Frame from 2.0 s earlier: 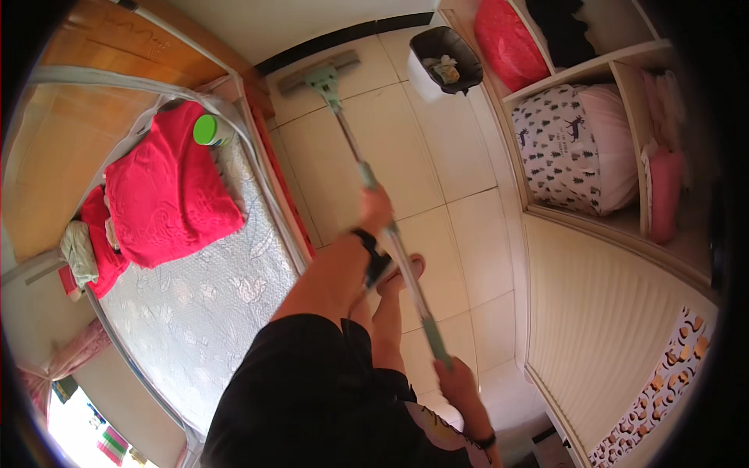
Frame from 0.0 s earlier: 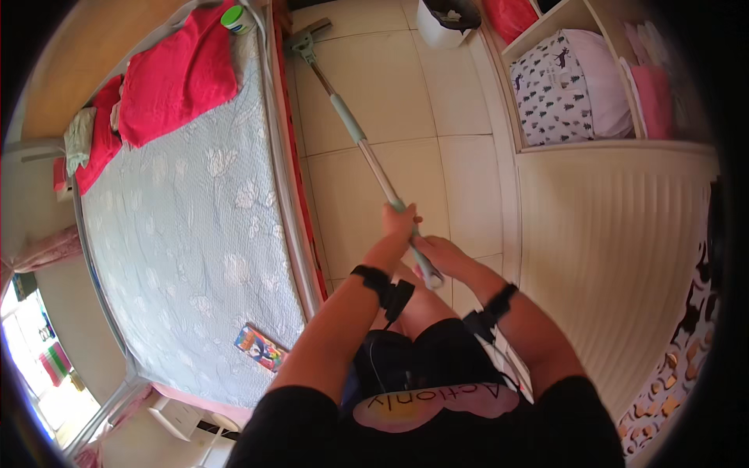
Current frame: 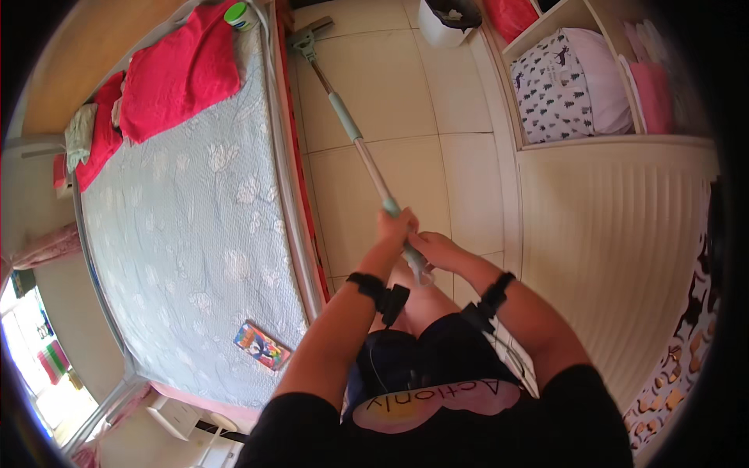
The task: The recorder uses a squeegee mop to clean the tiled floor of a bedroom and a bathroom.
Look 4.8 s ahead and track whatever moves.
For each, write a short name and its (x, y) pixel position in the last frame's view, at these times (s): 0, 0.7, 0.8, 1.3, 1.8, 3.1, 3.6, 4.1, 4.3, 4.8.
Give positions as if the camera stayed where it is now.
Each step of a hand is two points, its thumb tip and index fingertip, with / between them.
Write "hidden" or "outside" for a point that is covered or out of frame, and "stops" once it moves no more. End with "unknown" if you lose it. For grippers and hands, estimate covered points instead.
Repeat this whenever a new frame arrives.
green and silver squeegee mop: (344, 117) (404, 403) (406, 406) (352, 146) (422, 370) (408, 379) (466, 219) (441, 382) (455, 332) (513, 200)
left hand: (412, 214)/(404, 216) outside outside (423, 277)/(420, 284) outside outside (474, 320)/(469, 331) outside (437, 466)/outside (487, 327)/(482, 328)
right hand: (410, 239)/(412, 253) (392, 401)/(394, 400) (394, 403)/(395, 401) (357, 152)/(366, 158) (416, 398)/(422, 397) (399, 404)/(402, 403) (459, 218)/(457, 226) (435, 434)/(439, 441) (445, 378)/(447, 384) (511, 273)/(511, 276)

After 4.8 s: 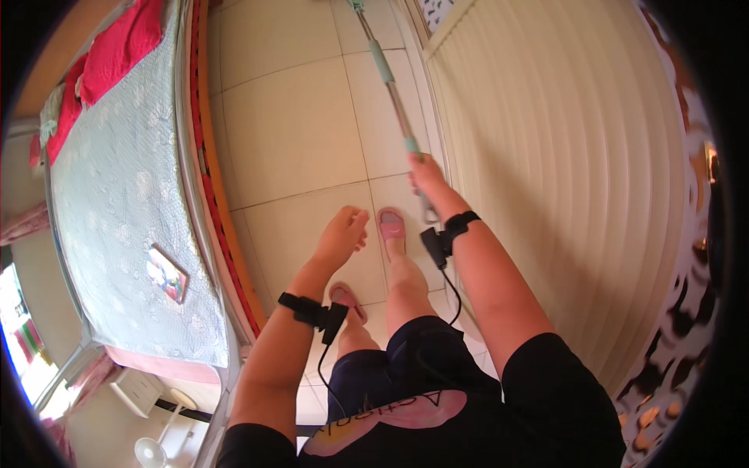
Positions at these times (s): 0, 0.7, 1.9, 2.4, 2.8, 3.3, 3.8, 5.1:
green and silver squeegee mop: (382, 64) (396, 289) (414, 378) (358, 233) (396, 372) (343, 257) (356, 288) (364, 343)
left hand: (365, 213)/(365, 221) (236, 353)/(241, 356) (425, 384)/(418, 392) (362, 236)/(353, 237) (417, 415)/(414, 417) (353, 265)/(352, 265) (385, 329)/(386, 328) (412, 383)/(413, 380)
right hand: (407, 155)/(412, 162) (412, 396)/(413, 405) outside (365, 353)/(367, 347) outside (384, 384)/(382, 391) (420, 393)/(421, 404) (448, 420)/(448, 426)

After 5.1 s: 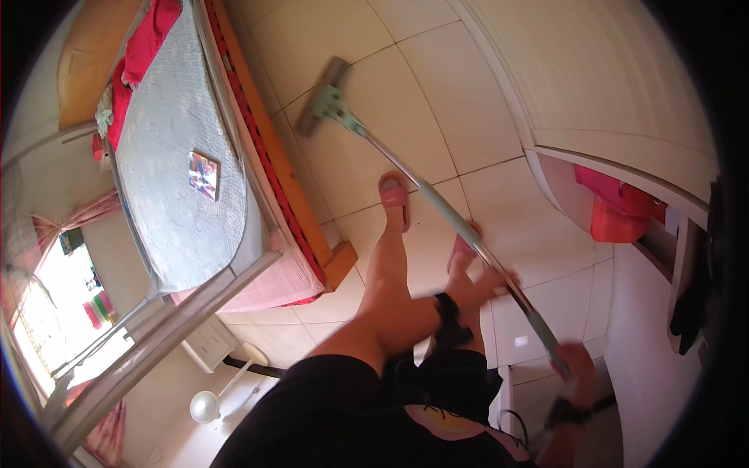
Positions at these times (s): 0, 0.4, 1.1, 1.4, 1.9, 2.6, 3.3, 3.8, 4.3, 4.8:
green and silver squeegee mop: (440, 205) (483, 243) (322, 176) (388, 298) (405, 345) (381, 194) (405, 210) (452, 305) (444, 365) (503, 286)
left hand: (509, 274)/(512, 272) (545, 313)/(543, 317) (375, 288)/(375, 293) (409, 433)/(412, 436) outside (410, 395)/(403, 396) (442, 398)/(435, 400) (442, 445)/(432, 440) outside (493, 426)/(480, 411)
right hand: (558, 349)/(557, 363) (588, 396)/(586, 395) (436, 283)/(440, 280) (397, 338)/(415, 331) (400, 354)/(404, 356) (404, 189)/(412, 197) (427, 210)/(433, 218) (454, 302)/(462, 307) (438, 364)/(442, 367) (497, 276)/(498, 282)

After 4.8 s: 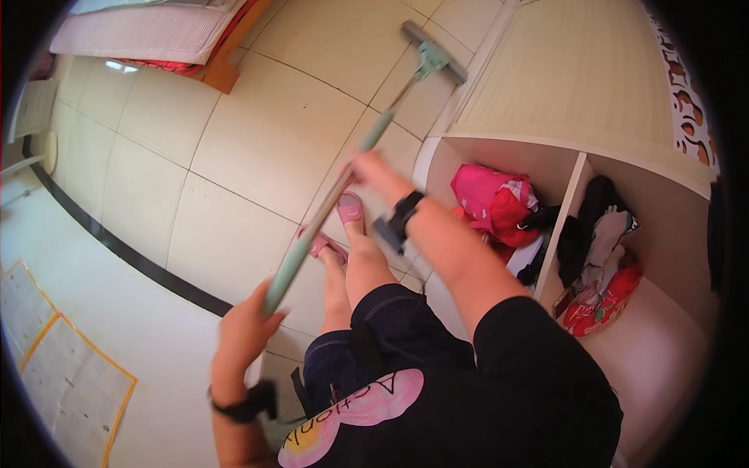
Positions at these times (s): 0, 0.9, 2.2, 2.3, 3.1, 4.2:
green and silver squeegee mop: (374, 135) (295, 182) (297, 191) (295, 197) (287, 197) (308, 238)
left hand: (283, 315)/(269, 285) (299, 383)/(285, 386) (299, 360)/(290, 359) (291, 363)/(284, 362) (244, 391)/(234, 388) (268, 421)/(255, 419)
right hand: (351, 150)/(346, 160) (302, 162)/(305, 160) (316, 165)/(316, 176) (313, 169)/(316, 178) (288, 207)/(290, 217) (300, 257)/(303, 261)

